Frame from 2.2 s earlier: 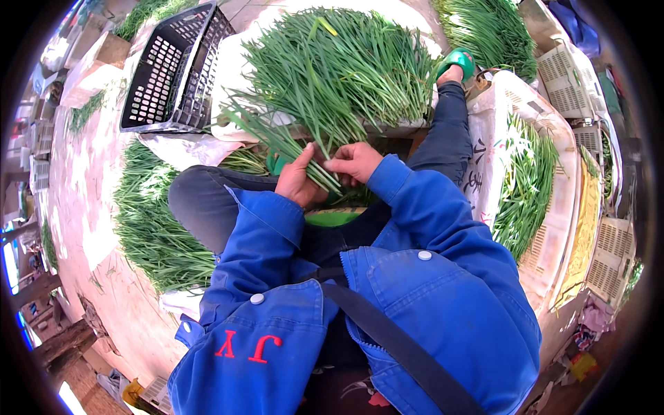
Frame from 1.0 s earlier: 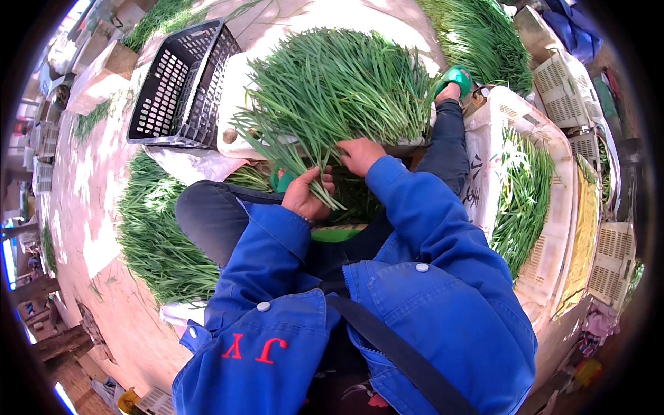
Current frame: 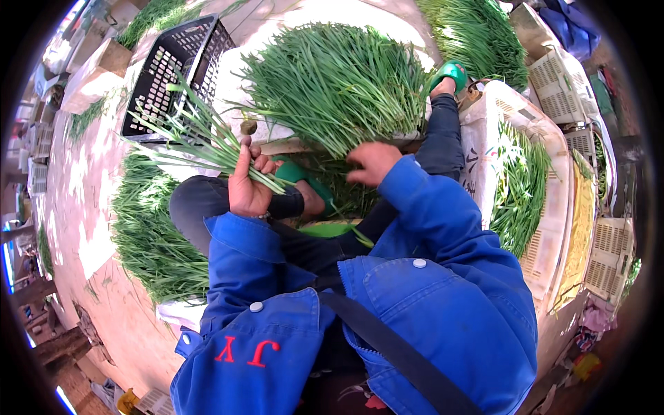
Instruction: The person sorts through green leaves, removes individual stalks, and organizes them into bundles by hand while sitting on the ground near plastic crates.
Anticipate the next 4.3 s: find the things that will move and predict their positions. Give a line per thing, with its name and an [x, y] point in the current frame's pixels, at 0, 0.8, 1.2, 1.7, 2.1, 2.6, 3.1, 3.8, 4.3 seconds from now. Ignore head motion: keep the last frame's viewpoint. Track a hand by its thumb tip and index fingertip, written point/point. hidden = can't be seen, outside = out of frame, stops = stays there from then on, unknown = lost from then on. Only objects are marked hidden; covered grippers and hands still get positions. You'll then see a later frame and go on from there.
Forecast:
bunch of green chives: [216, 150] [293, 149] [290, 133] [281, 143] [256, 138] [233, 137] [281, 159] [271, 157] [262, 150]
left hand: [244, 148]/[251, 138] [314, 150]/[321, 150] [308, 145]/[311, 145] [298, 143]/[309, 142] [276, 136]/[286, 135] [261, 135]/[270, 126] [307, 165]/[310, 169] [297, 164]/[300, 168] [273, 146]/[281, 138]
right hand: [354, 173]/[353, 160] [328, 143]/[325, 139] [321, 198]/[316, 192] [317, 158]/[320, 163] [386, 157]/[384, 151] [361, 146]/[366, 145] [328, 170]/[333, 169] [359, 145]/[359, 145] [355, 144]/[362, 143]

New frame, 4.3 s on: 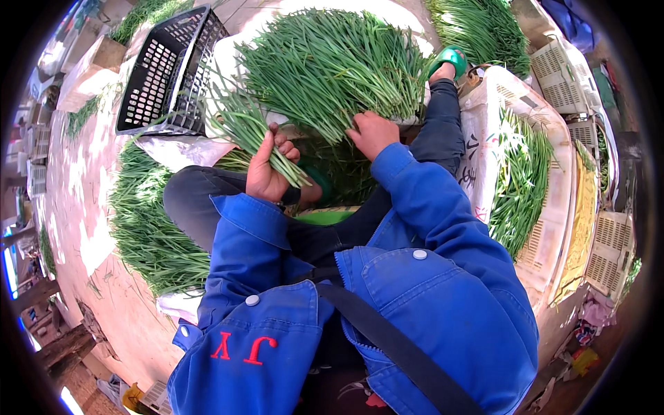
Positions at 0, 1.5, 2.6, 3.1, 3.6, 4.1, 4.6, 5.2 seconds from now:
bunch of green chives: [254, 137] [289, 141] [281, 138] [251, 133] [272, 135] [282, 137] [258, 127] [259, 131]
left hand: [266, 133]/[274, 124] [308, 147]/[318, 145] [296, 139]/[298, 140] [271, 135]/[277, 127] [295, 139]/[296, 140] [303, 146]/[306, 144] [268, 133]/[284, 123] [296, 136]/[296, 138]
right hand: [352, 128]/[358, 127] [321, 160]/[323, 160] [307, 165]/[314, 165] [342, 148]/[348, 145] [320, 163]/[327, 167] [314, 178]/[325, 182] [320, 142]/[324, 134] [322, 142]/[327, 137]

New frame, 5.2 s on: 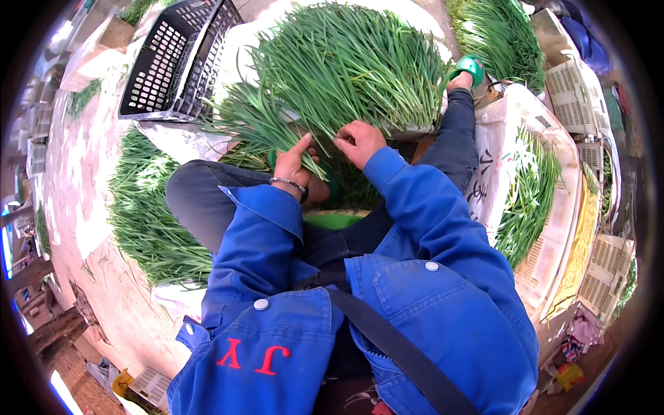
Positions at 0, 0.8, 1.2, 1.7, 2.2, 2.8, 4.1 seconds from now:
bunch of green chives: [270, 127] [288, 131] [267, 125] [244, 129] [263, 135] [273, 149] [253, 129]
left hand: [308, 134]/[307, 136] [314, 141]/[314, 139] [296, 136]/[296, 134] [268, 139]/[271, 130] [291, 148]/[297, 147] [302, 162]/[305, 156] [284, 131]/[288, 129]
right hand: [336, 144]/[340, 139] [323, 159]/[328, 158] [361, 192]/[362, 196] [307, 157]/[311, 149] [307, 156]/[309, 161] [313, 133]/[317, 139] [332, 143]/[338, 139]

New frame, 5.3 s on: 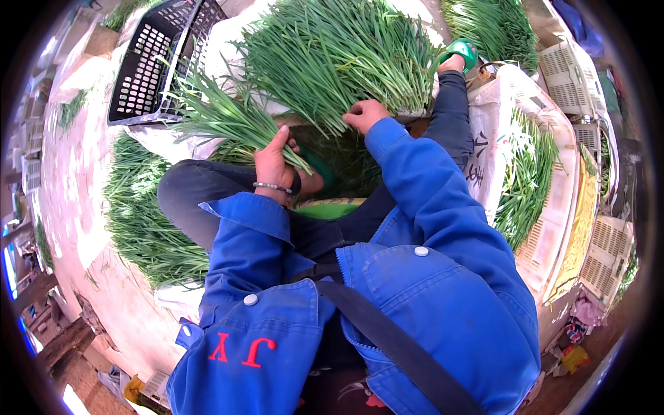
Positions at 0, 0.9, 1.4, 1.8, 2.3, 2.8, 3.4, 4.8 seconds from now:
bunch of green chives: [245, 124] [248, 127] [265, 127] [236, 126] [274, 124] [243, 118] [252, 126] [253, 126]
left hand: [285, 128]/[283, 128] [288, 130]/[287, 131] [295, 129]/[300, 127] [275, 126]/[277, 124] [296, 129]/[300, 125] [273, 120]/[276, 122] [282, 128]/[285, 134] [270, 129]/[279, 124]
right hand: [346, 119]/[349, 116] [347, 120]/[348, 124] [333, 152]/[336, 149] [319, 139]/[325, 135] [310, 141]/[313, 146] [339, 140]/[341, 135] [338, 126]/[337, 121] [346, 159]/[351, 156]

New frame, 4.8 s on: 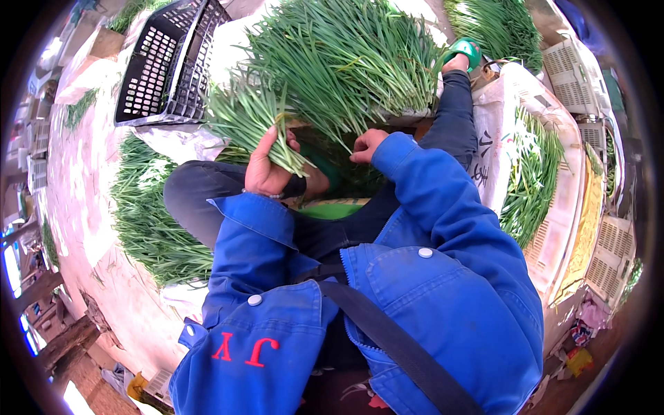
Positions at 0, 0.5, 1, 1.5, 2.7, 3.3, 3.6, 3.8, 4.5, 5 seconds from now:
bunch of green chives: [257, 127] [275, 119] [286, 116] [285, 115] [279, 121] [240, 121] [272, 119] [280, 124] [279, 123] [262, 119]
left hand: [274, 129]/[283, 124] [299, 130]/[300, 118] [314, 142]/[312, 127] [310, 140]/[310, 129] [305, 144]/[306, 134] [278, 130]/[283, 118] [306, 132]/[307, 129] [310, 135]/[311, 130] [305, 132]/[311, 131] [293, 129]/[296, 124]
right hand: [350, 159]/[355, 156] [350, 119]/[356, 105] [325, 129]/[330, 124] [318, 137]/[327, 140] [343, 103]/[346, 102] [359, 123]/[364, 120] [337, 137]/[343, 137] [323, 158]/[328, 158] [326, 156]/[329, 147] [310, 151]/[311, 138]

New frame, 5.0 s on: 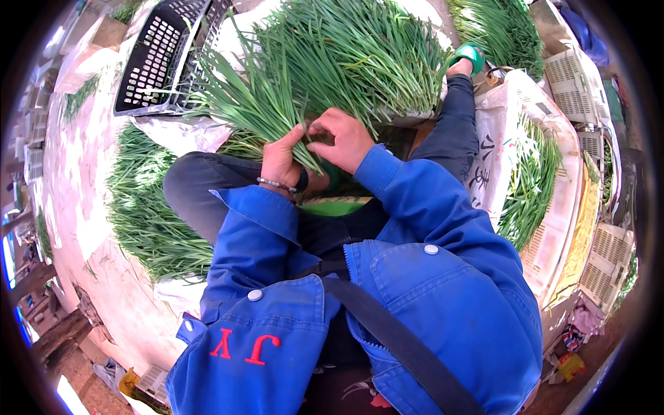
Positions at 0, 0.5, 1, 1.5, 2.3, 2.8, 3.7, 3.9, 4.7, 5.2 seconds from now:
bunch of green chives: [268, 114] [202, 107] [240, 117] [256, 132] [277, 123] [267, 123] [227, 124] [234, 122] [259, 128] [241, 125]
left hand: [299, 125]/[301, 120] [250, 113]/[247, 98] [283, 125]/[281, 117] [293, 142]/[295, 137] [308, 129]/[313, 130] [300, 128]/[303, 128] [266, 128]/[266, 126] [275, 130]/[275, 129] [295, 142]/[300, 140] [277, 136]/[280, 135]
right hand: [316, 148]/[318, 135] [368, 165]/[367, 156] [340, 127]/[345, 129] [362, 149]/[358, 153] [320, 145]/[326, 137] [374, 171]/[374, 160] [324, 140]/[332, 138] [327, 115]/[328, 118] [309, 141]/[312, 144] [344, 133]/[340, 131]

